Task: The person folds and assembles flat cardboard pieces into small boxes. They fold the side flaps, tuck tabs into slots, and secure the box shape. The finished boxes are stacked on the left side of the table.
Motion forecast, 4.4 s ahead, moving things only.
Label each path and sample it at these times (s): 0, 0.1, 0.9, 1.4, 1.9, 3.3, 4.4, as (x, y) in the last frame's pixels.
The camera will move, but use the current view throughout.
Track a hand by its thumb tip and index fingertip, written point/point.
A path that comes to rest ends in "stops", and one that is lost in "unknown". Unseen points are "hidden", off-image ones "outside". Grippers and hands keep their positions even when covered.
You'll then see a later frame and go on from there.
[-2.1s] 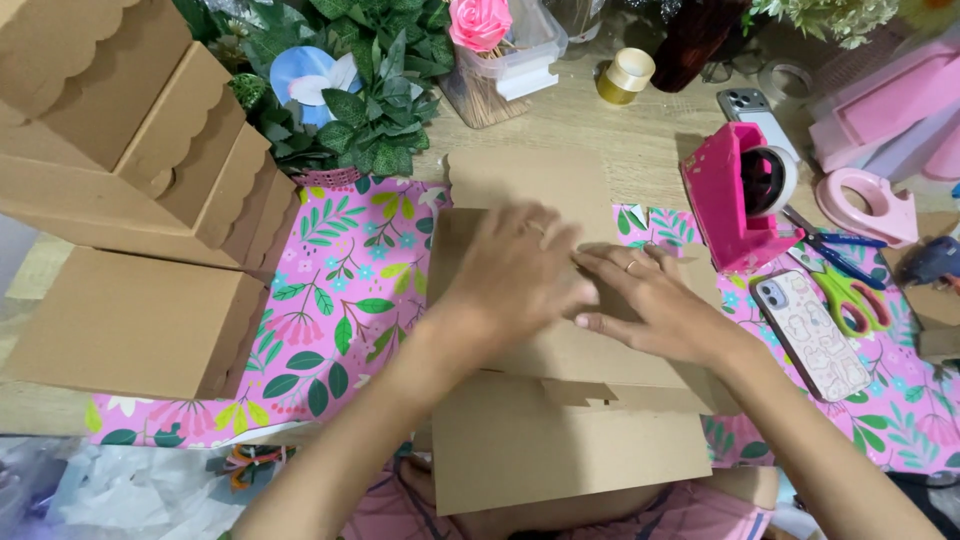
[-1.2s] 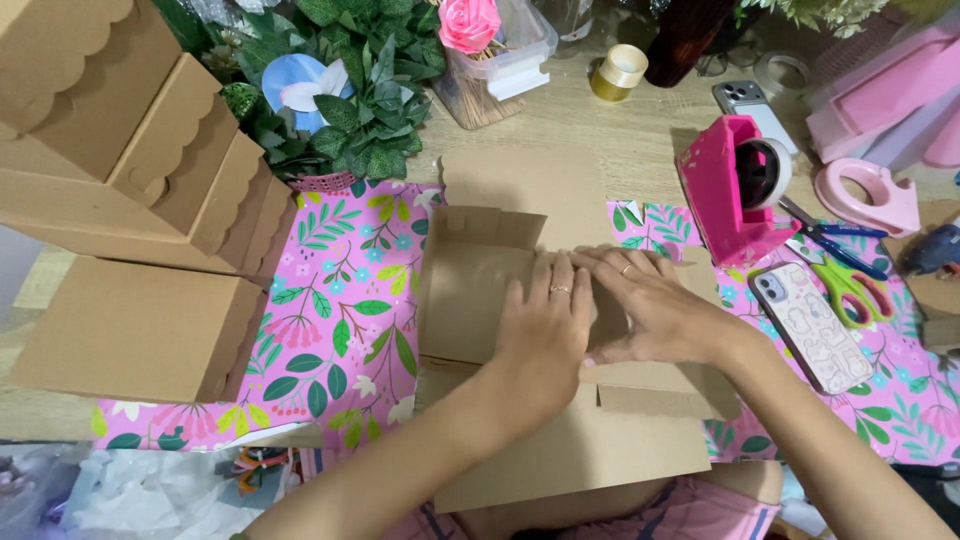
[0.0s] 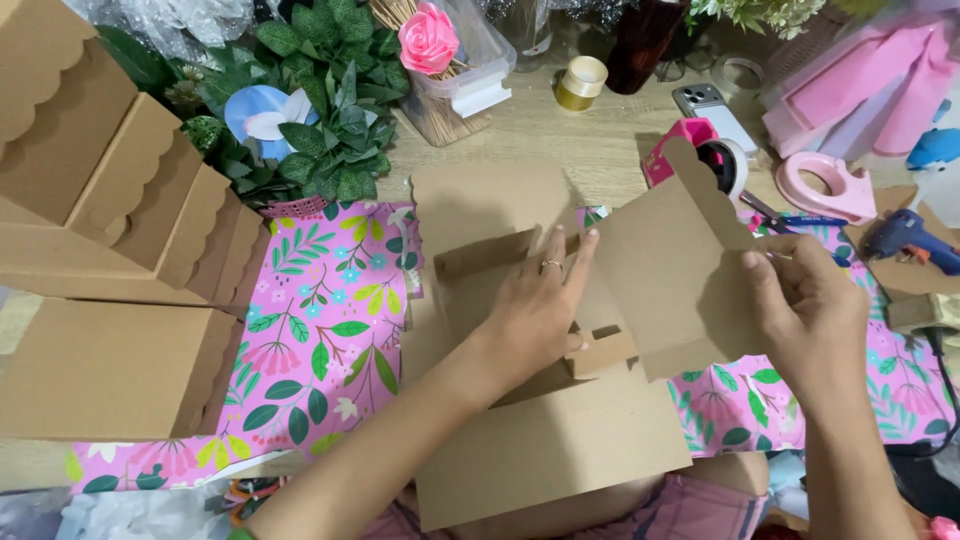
brown cardboard box with scalloped lid: (593, 297) (597, 297) (569, 293) (553, 303) (556, 301) (576, 291) (582, 297)
left hand: (583, 346)/(590, 234) (584, 345)/(588, 237) (541, 362)/(514, 257) (533, 363)/(507, 260) (534, 364)/(515, 259) (605, 369)/(572, 358) (601, 354)/(582, 364)
right hand: (755, 255)/(754, 264) (753, 250)/(753, 250) (708, 206)/(701, 203) (654, 257)/(665, 241) (680, 255)/(694, 231) (696, 257)/(700, 230) (605, 381)/(624, 382)

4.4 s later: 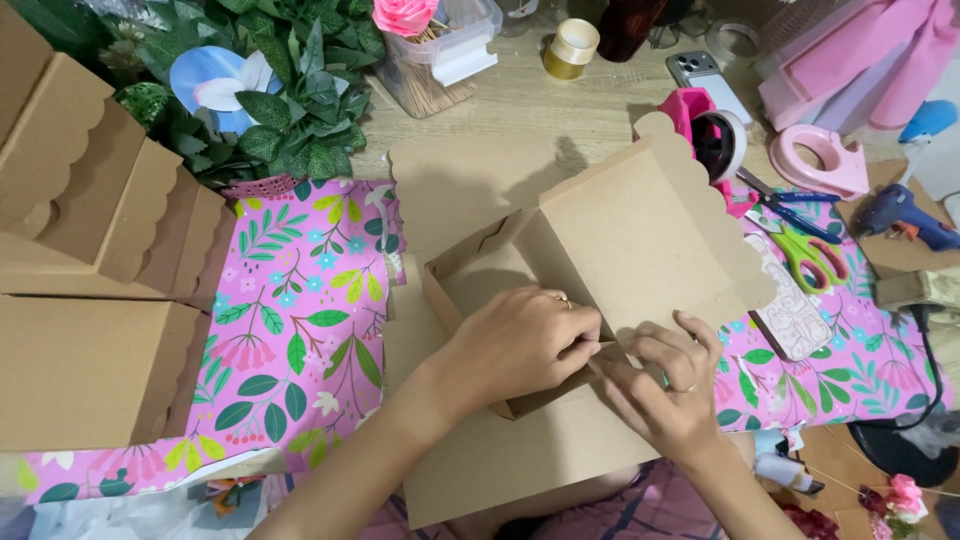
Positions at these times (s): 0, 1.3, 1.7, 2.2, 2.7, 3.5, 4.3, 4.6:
brown cardboard box with scalloped lid: (570, 278) (573, 286) (569, 286) (560, 285) (561, 285) (546, 268) (574, 228) (579, 224)
left hand: (591, 338)/(571, 348) (599, 349)/(583, 355) (598, 349)/(576, 358) (591, 349)/(569, 358) (594, 354)/(575, 368) (423, 230)/(426, 242) (567, 387)/(572, 323) (560, 336)/(581, 332)
right hand: (595, 364)/(614, 366) (615, 367)/(612, 384) (602, 367)/(610, 379) (597, 375)/(611, 371) (590, 361)/(610, 367) (548, 433)/(553, 393) (648, 301)/(635, 263) (587, 325)/(587, 317)

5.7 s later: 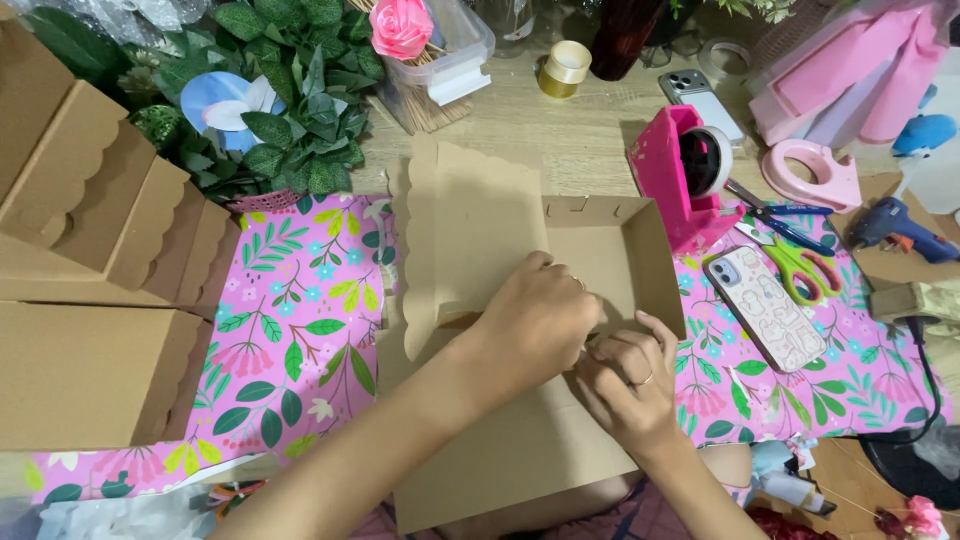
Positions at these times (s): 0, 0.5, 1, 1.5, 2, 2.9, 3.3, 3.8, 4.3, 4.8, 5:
brown cardboard box with scalloped lid: (540, 252) (537, 256) (540, 264) (539, 261) (538, 261) (537, 262) (532, 263) (532, 265) (531, 279) stops
left hand: (563, 322)/(570, 340) (564, 334)/(570, 345) (573, 326)/(583, 334) (568, 311)/(570, 320) (564, 317)/(569, 333) (560, 322)/(565, 339) (557, 337)/(571, 335) (549, 335)/(562, 340) (542, 353)/(538, 364) (535, 364)/(551, 365) (544, 355)/(557, 353)
right hand: (573, 358)/(586, 366) (580, 356)/(589, 361) (585, 352)/(595, 362) (587, 357)/(589, 354) (589, 345)/(596, 347) (596, 338)/(606, 327) (603, 335)/(606, 333) (590, 341)/(610, 335) (577, 380)/(564, 373) (552, 361)/(550, 374) (554, 354)/(553, 366)

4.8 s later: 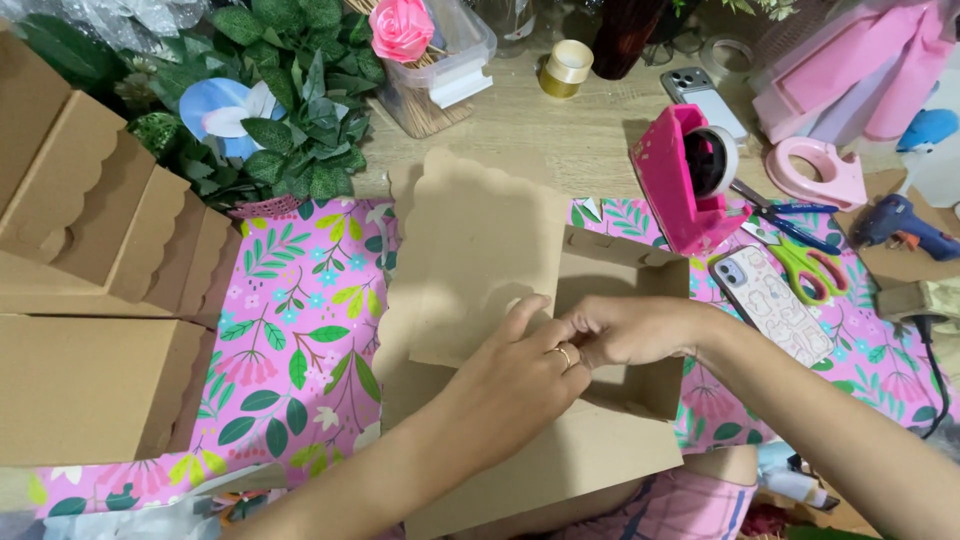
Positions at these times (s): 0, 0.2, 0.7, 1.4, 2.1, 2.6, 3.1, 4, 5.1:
brown cardboard box with scalloped lid: (552, 293) (546, 290) (542, 297) (531, 280) (537, 285) (540, 300) (554, 297) (528, 278) (511, 278)
left hand: (549, 378)/(565, 379) (558, 369)/(571, 367) (556, 385)/(573, 365) (469, 341)/(466, 344) (449, 220)/(451, 184) (481, 228)/(481, 195) (503, 236)/(492, 196) (703, 232)/(678, 252) (612, 273)/(599, 238)
right hand: (565, 373)/(563, 387) (566, 366)/(566, 379) (593, 360)/(583, 381) (647, 214)/(658, 210) (588, 238)/(610, 230) (624, 225)/(618, 191) (632, 219)/(634, 183) (681, 249)/(667, 257) (655, 279)/(662, 259)

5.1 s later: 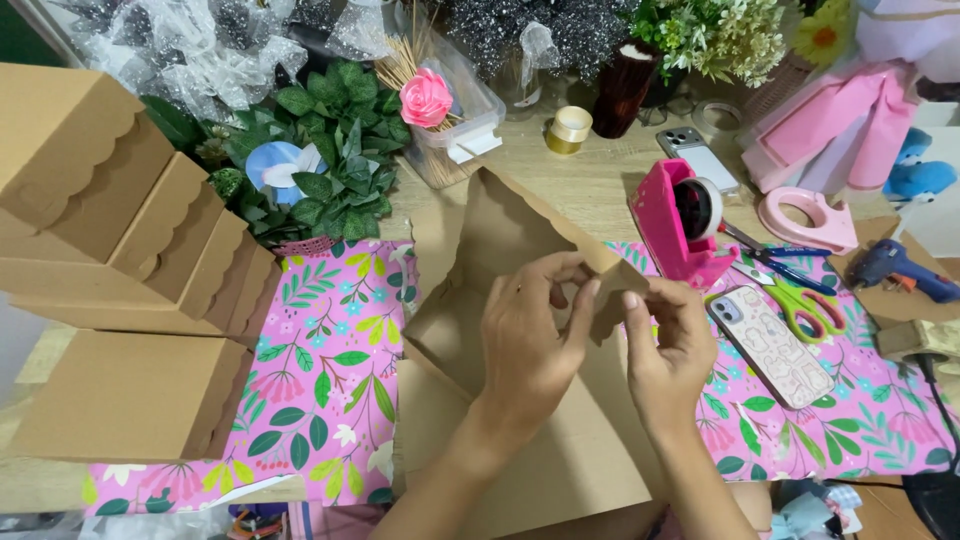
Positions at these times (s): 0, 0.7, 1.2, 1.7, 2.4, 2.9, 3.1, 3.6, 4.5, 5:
brown cardboard box with scalloped lid: (510, 293) (474, 289) (457, 288) (444, 291) (445, 290) (444, 294) (447, 294) (452, 281) (547, 340) (548, 344)
left hand: (591, 285)/(578, 255) (538, 314)/(541, 323) (520, 319)/(518, 322) (510, 324)/(509, 326) (513, 319)/(511, 318) (521, 321)/(520, 320) (524, 320)/(526, 323) (516, 296)/(510, 309) (497, 327)/(474, 268) (532, 351)/(521, 297)
right hand: (637, 297)/(641, 280) (577, 318)/(577, 315) (548, 319)/(555, 324) (539, 331)/(546, 325) (547, 325)/(548, 322) (544, 324)/(544, 322) (539, 320)/(545, 317) (520, 321)/(560, 285) (581, 249)/(596, 212) (541, 359)/(554, 329)

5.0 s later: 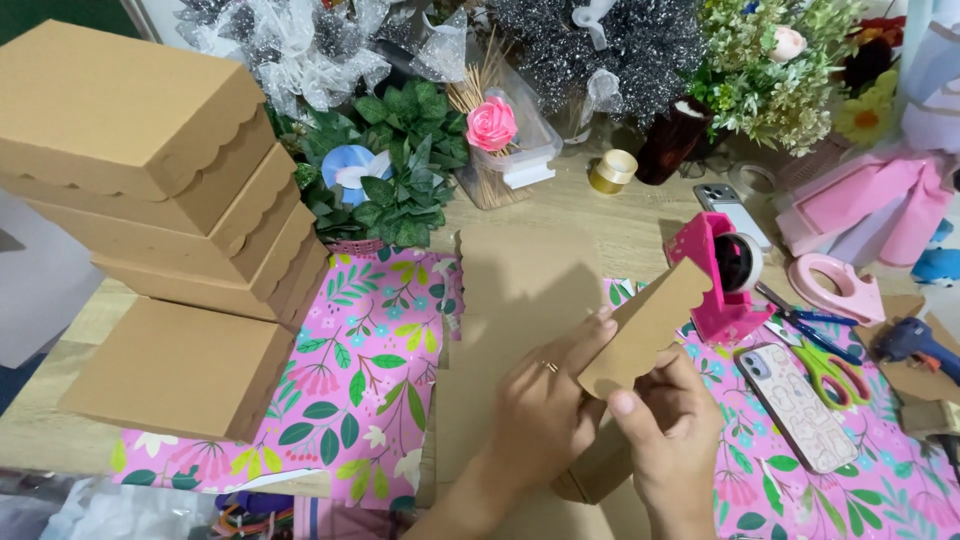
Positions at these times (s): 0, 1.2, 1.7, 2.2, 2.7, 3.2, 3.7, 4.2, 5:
brown cardboard box with scalloped lid: (622, 375) (623, 369) (624, 362) (623, 362) (626, 357) (631, 361) (640, 359) (642, 367) (643, 371)
left hand: (610, 379)/(606, 325) (586, 390)/(585, 360) (575, 365)/(579, 353) (586, 373)/(590, 367) (584, 365)/(592, 358) (587, 362)/(591, 356) (605, 363)/(608, 357) (607, 366)/(609, 367) (596, 361)/(591, 360)
right hand: (614, 388)/(622, 361) (630, 377)/(638, 373) (609, 369)/(622, 365) (612, 369)/(621, 375) (608, 373)/(617, 373) (603, 377)/(615, 372) (626, 372)/(642, 371) (621, 376)/(632, 371) (610, 371)/(619, 368)

